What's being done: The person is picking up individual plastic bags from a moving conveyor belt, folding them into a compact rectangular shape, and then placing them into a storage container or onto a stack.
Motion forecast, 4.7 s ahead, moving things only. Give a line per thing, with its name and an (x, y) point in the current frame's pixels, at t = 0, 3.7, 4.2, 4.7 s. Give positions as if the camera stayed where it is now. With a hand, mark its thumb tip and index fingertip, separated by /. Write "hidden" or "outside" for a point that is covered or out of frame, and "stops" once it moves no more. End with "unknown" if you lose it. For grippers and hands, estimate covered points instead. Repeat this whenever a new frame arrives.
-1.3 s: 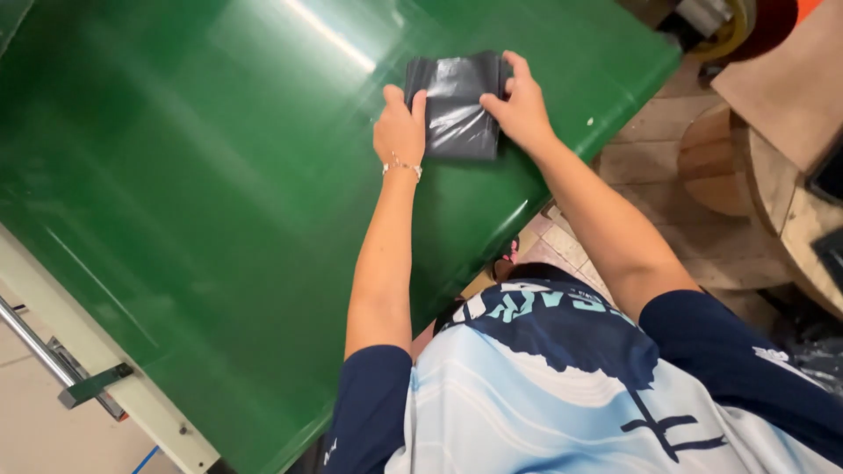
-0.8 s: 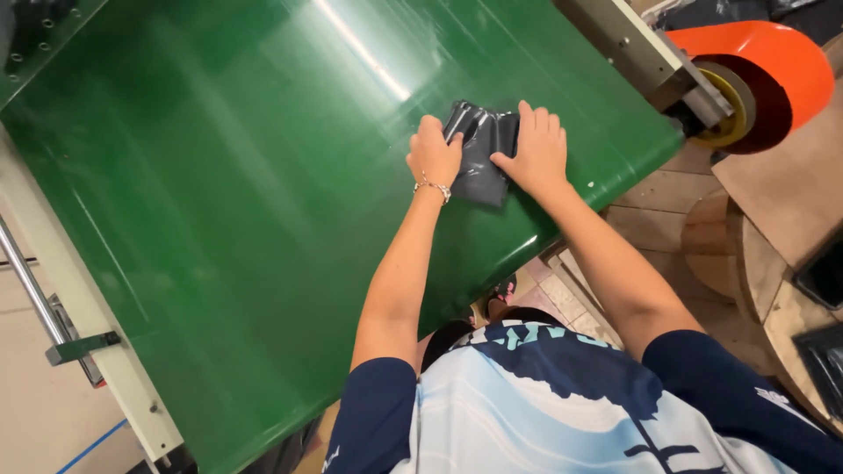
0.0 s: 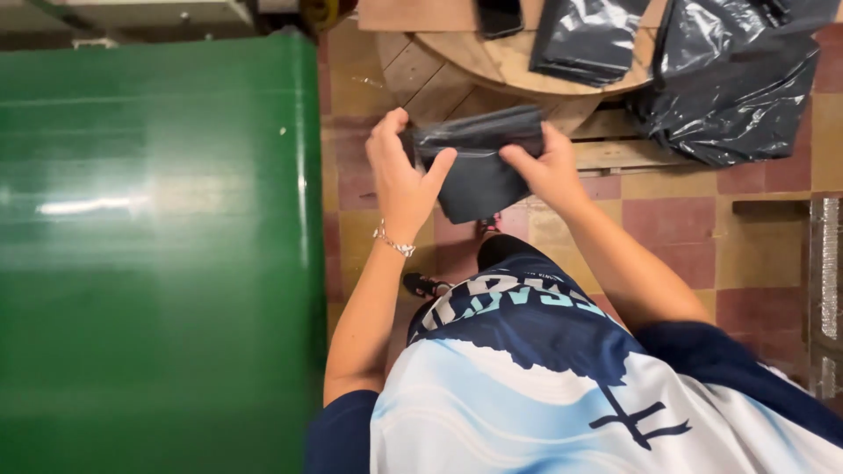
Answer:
left hand: (454, 150)/(414, 119) outside outside outside
right hand: (501, 145)/(511, 135) (291, 56)/(274, 38) unknown

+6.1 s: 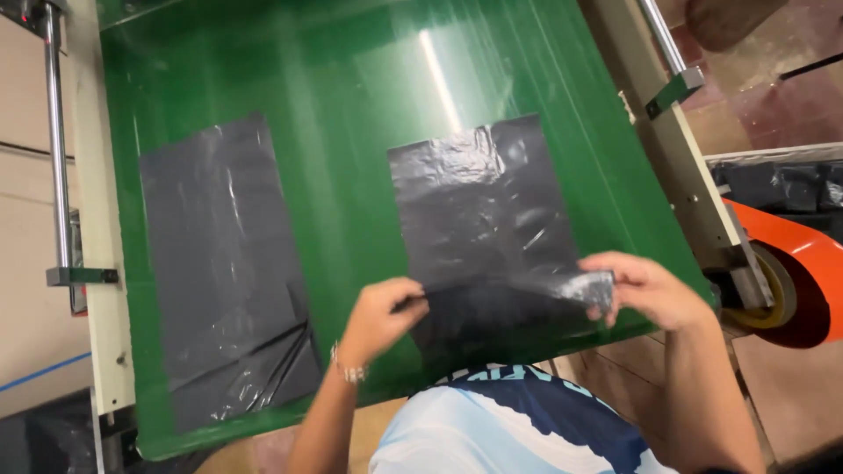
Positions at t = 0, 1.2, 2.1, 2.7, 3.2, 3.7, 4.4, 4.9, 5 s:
black plastic bag: (485, 237) (486, 221) (485, 248) (487, 261) (520, 258) (509, 261) stops
black plastic bag: (227, 274) (227, 274) (227, 274) (227, 274) (227, 274) (210, 276) (190, 284) (182, 292) (173, 299)
left hand: (425, 301)/(422, 294) (401, 184)/(446, 189) (480, 260)/(463, 220) (471, 313)/(461, 307) (490, 246)/(475, 247) (272, 296)/(269, 289) (244, 372)/(240, 369) (274, 421)/(242, 365) (280, 427)/(251, 376)
right hand: (603, 294)/(581, 262) (535, 173)/(533, 151) (464, 260)/(478, 215) (465, 318)/(459, 296) (539, 277)/(536, 268) (469, 308)/(468, 299) (310, 309)/(318, 312) (279, 330)/(311, 301) (263, 359)/(288, 313)

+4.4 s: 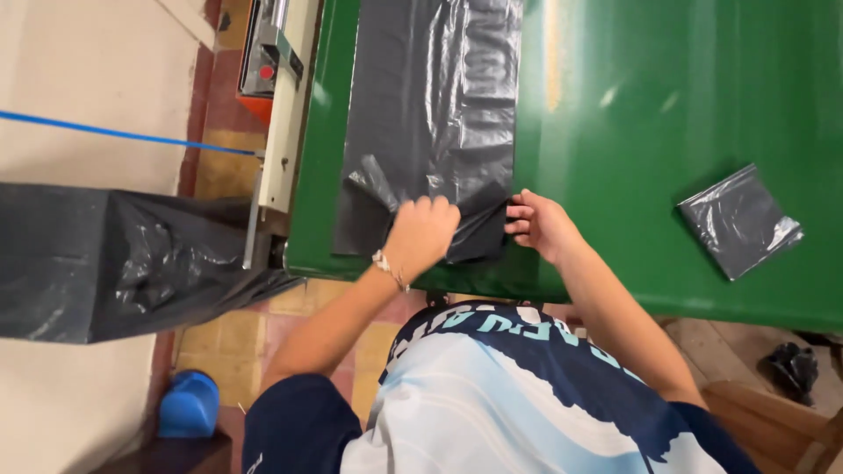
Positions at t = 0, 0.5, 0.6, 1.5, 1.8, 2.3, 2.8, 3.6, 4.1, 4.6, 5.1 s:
black plastic bag: (432, 112) (435, 114) (432, 116) (454, 118) (453, 114) (452, 119) (439, 135) (453, 141) (479, 161) (487, 164) (680, 209)
left hand: (449, 225)/(445, 220) (474, 282)/(462, 215) (469, 291)/(464, 229) (388, 125)/(386, 120) (395, 46)/(389, 43) (457, 83)/(448, 69) (345, 82)/(388, 92) (405, 185)/(397, 186) (443, 125)/(448, 147) (473, 139)/(461, 132) (681, 182)/(661, 173)
right hand: (522, 191)/(511, 200) (490, 198)/(517, 184) (477, 218)/(511, 183) (575, 156)/(545, 180) (542, 58)/(539, 70) (501, 60)/(512, 47) (512, 130)/(505, 132) (462, 198)/(447, 163) (500, 188)/(491, 194) (506, 175)/(499, 175) (713, 235)/(759, 224)

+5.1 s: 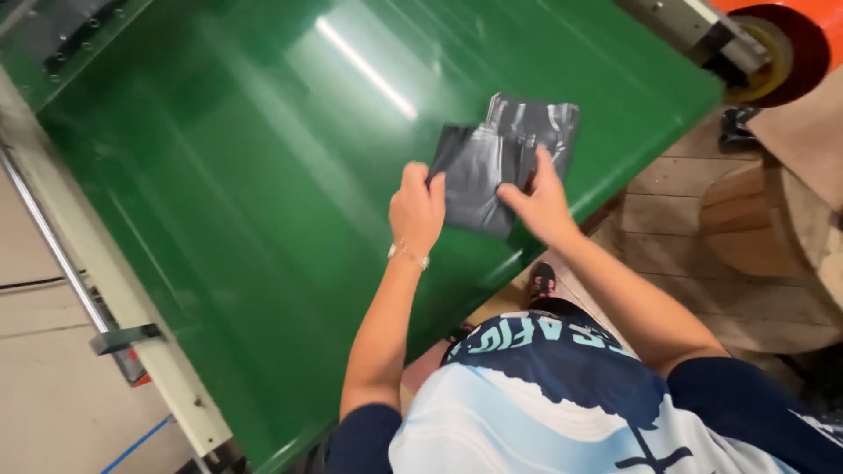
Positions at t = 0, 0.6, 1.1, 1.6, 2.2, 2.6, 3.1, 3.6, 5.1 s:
black plastic bag: (474, 178) (567, 114) (588, 134) outside outside outside outside outside outside
left hand: (441, 175)/(427, 178) (501, 127)/(478, 131) (524, 129)/(511, 118) (702, 245)/(710, 225) outside outside outside outside (535, 290)/(520, 272)
right hand: (500, 187)/(522, 149) (553, 138)/(568, 100) (566, 147)/(595, 98) (714, 261)/(723, 239) outside outside outside outside (585, 170)/(591, 150)

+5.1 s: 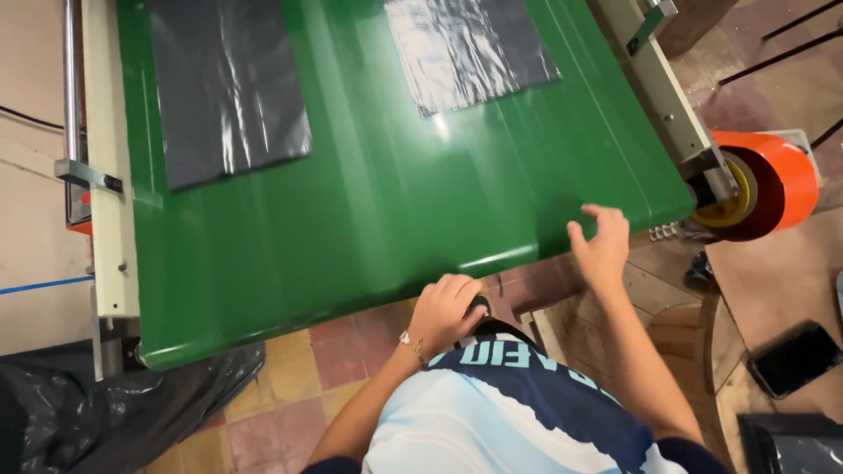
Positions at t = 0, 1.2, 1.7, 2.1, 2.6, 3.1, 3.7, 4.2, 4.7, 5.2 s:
black plastic bag: (468, 46) (502, 113) (493, 112) (490, 119) (490, 111) (491, 141) (499, 124) (524, 142) (533, 135) (518, 137)
left hand: (488, 305)/(481, 284) (480, 237)/(479, 230) (426, 81)/(415, 78) (426, 77)/(415, 72) (438, 95)/(459, 103) (401, 144)/(411, 143) (453, 172)/(448, 177) (485, 106)/(489, 152) (508, 136)/(494, 135) (452, 194)/(430, 174)
right hand: (573, 225)/(585, 210) (606, 162)/(604, 157) (587, 44)/(547, 73) (522, 64)/(537, 36) (520, 58)/(522, 46) (558, 146)/(554, 142) (508, 177)/(491, 149) (530, 195)/(522, 191) (548, 158)/(558, 150) (486, 170)/(481, 131)

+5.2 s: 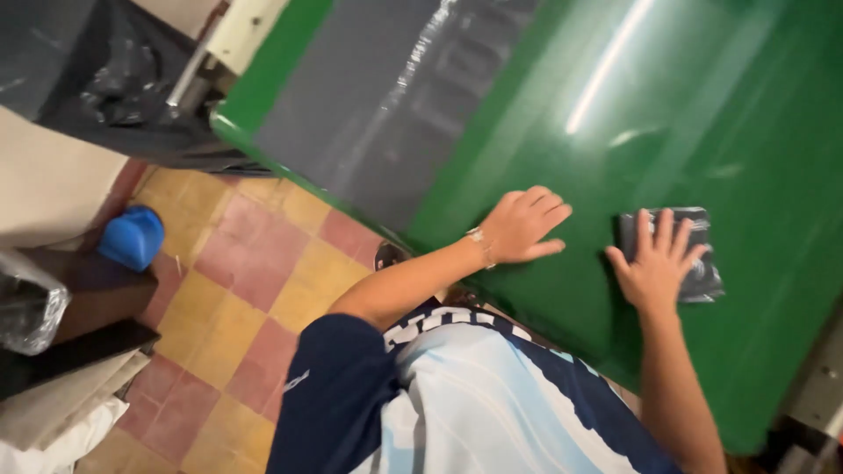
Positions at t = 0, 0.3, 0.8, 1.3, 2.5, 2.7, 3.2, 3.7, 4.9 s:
black plastic bag: (672, 254) (654, 249) stops
black plastic bag: (395, 92) (380, 84) (368, 70) (360, 58) (430, 78) (432, 84) (421, 56) (422, 62) (396, 97)
left hand: (561, 242)/(564, 208) (385, 239)/(386, 179) (375, 200)/(375, 175) (356, 196)/(355, 167) outside outside (338, 61)/(331, 51) (345, 87)/(332, 57) (310, 23)/(347, 47)
right hand: (610, 248)/(647, 210) (507, 226)/(519, 203) (416, 182)/(423, 163) (365, 157)/(381, 128) (495, 63)/(505, 57) (487, 74)/(513, 67) (476, 126)/(510, 117) (485, 137)/(505, 128) (456, 122)/(444, 122)

